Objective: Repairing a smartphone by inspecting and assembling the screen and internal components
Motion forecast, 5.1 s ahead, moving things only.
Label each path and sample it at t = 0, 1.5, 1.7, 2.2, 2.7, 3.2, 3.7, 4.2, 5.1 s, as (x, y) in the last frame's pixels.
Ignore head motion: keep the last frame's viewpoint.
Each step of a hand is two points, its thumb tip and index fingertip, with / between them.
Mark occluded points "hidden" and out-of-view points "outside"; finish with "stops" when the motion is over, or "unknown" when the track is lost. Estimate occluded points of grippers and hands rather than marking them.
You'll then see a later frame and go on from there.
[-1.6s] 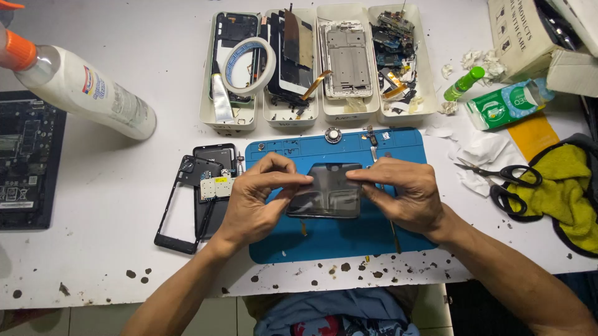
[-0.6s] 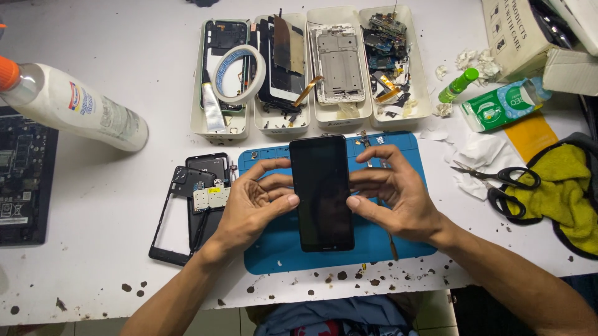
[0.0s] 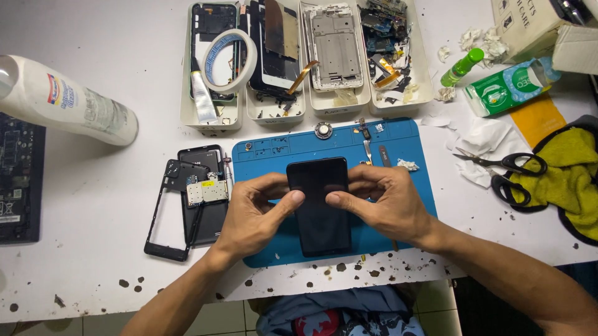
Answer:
black smartphone screen assembly: (320, 207) (321, 217) (324, 222) (324, 230) (326, 225) (327, 195) (319, 186) (320, 181) (304, 158)
left hand: (300, 195)/(306, 183) (307, 206)/(307, 194) (296, 196)/(308, 184) (301, 203)/(307, 192) (302, 196)/(309, 185) (302, 201)/(311, 189) (301, 197)/(313, 185) (301, 191)/(314, 178) (300, 198)/(303, 166)
right hand: (330, 197)/(330, 182) (322, 194)/(315, 192) (321, 201)/(314, 190) (331, 191)/(323, 189) (335, 183)/(327, 183) (340, 187)/(336, 175) (335, 180)/(328, 174) (342, 187)/(340, 179) (330, 211)/(318, 183)

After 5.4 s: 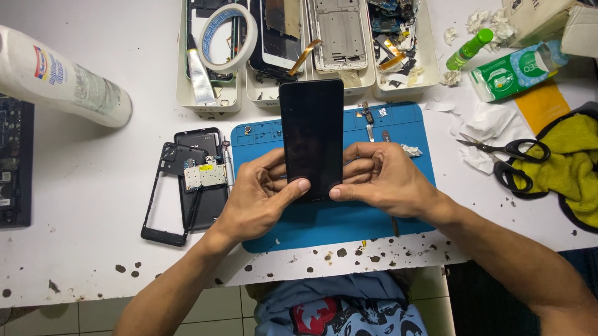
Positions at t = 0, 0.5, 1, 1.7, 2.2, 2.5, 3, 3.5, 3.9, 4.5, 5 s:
black smartphone screen assembly: (313, 142) (310, 141) (303, 139) (322, 176) (331, 189) (322, 207) (322, 116) (313, 159) (310, 172) (308, 178) (308, 182)
left hand: (302, 183)/(307, 155) (299, 182)/(305, 151) (301, 181)/(303, 146) (300, 179)/(314, 187) (316, 186)/(316, 207) (309, 197)/(309, 211) (289, 166)/(295, 137) (289, 172)/(295, 160) (286, 175)/(292, 162) (292, 185)/(294, 168) (300, 189)/(300, 172)
right hand: (341, 193)/(338, 171) (337, 184)/(330, 172) (333, 183)/(324, 174) (345, 173)/(341, 173) (363, 152)/(350, 165) (358, 163)/(359, 180) (344, 168)/(341, 156) (332, 191)/(327, 213) (336, 196)/(327, 221) (323, 196)/(307, 219) (320, 200)/(296, 203)

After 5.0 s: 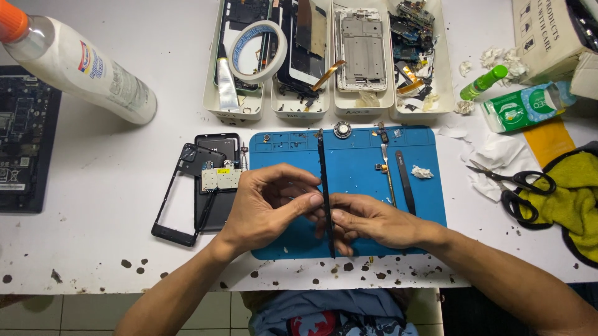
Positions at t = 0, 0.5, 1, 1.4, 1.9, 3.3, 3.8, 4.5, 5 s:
black smartphone screen assembly: (326, 194) (324, 192) (322, 180) (322, 165) (331, 160) (325, 161) (325, 164) (338, 181) (351, 200)
left hand: (320, 200)/(321, 184) (317, 196)/(320, 179) (308, 185)/(309, 162) (311, 184)/(310, 157) (307, 184)/(300, 151) (320, 191)/(329, 156) (319, 190)/(328, 153) (319, 197)/(331, 162) (326, 204)/(335, 205)
right hand: (336, 213)/(310, 214) (334, 210)/(308, 216) (338, 211)/(310, 205) (343, 203)/(319, 208) (368, 186)/(343, 190) (379, 211)/(344, 196) (376, 212)/(344, 201) (368, 209)/(350, 193) (360, 205)/(352, 195)

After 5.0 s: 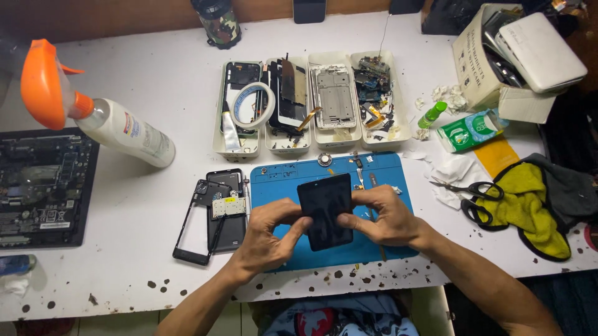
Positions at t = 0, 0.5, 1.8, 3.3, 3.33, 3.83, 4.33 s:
black smartphone screen assembly: (327, 212) (337, 227) (337, 217) (316, 211) stops
left hand: (308, 216)/(315, 216) (320, 226)/(323, 230) (316, 197)/(310, 179) (298, 218)/(297, 207) (297, 218)/(296, 207) (296, 216)/(296, 210) (128, 230)/(132, 241)
right hand: (335, 216)/(329, 209) (357, 189)/(353, 186) (349, 178)/(345, 175) (328, 209)/(334, 195) (327, 209)/(333, 196) (329, 207)/(333, 196) (415, 140)/(419, 106)

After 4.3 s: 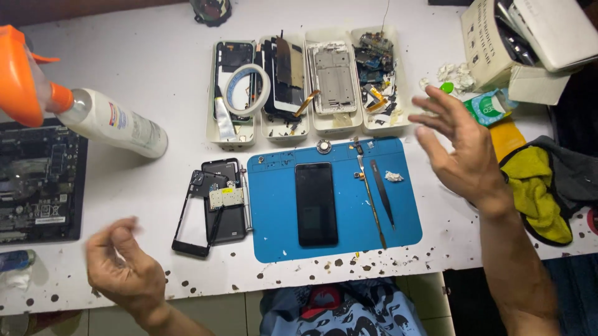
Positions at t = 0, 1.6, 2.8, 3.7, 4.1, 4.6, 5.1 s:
left hand: (119, 228)/(124, 238) (121, 225)/(120, 219) (307, 219)/(305, 165) (303, 214)/(299, 170) (303, 214)/(299, 171) (249, 158)/(242, 132) (235, 157)/(232, 132)
right hand: (417, 127)/(423, 89) outside (323, 224)/(317, 160) (313, 0)/outside outside outside outside

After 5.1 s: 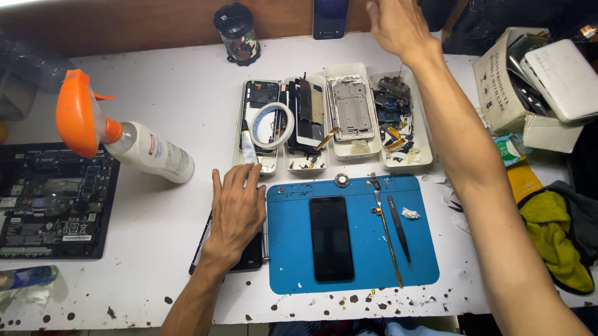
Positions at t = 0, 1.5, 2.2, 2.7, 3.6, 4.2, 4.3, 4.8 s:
left hand: (261, 189)/(260, 166) (265, 190)/(266, 170) (274, 181)/(285, 165) (277, 179)/(290, 172) (320, 228)/(314, 201) (321, 233)/(319, 201) (318, 232)/(320, 206) (321, 231)/(324, 221)
right hand: (372, 9)/(373, 11) (369, 27)/(368, 7) (374, 134)/(378, 114) (383, 173)/(377, 165) (333, 251)/(344, 196) (350, 232)/(347, 197) (349, 228)/(345, 203) (361, 211)/(354, 194)

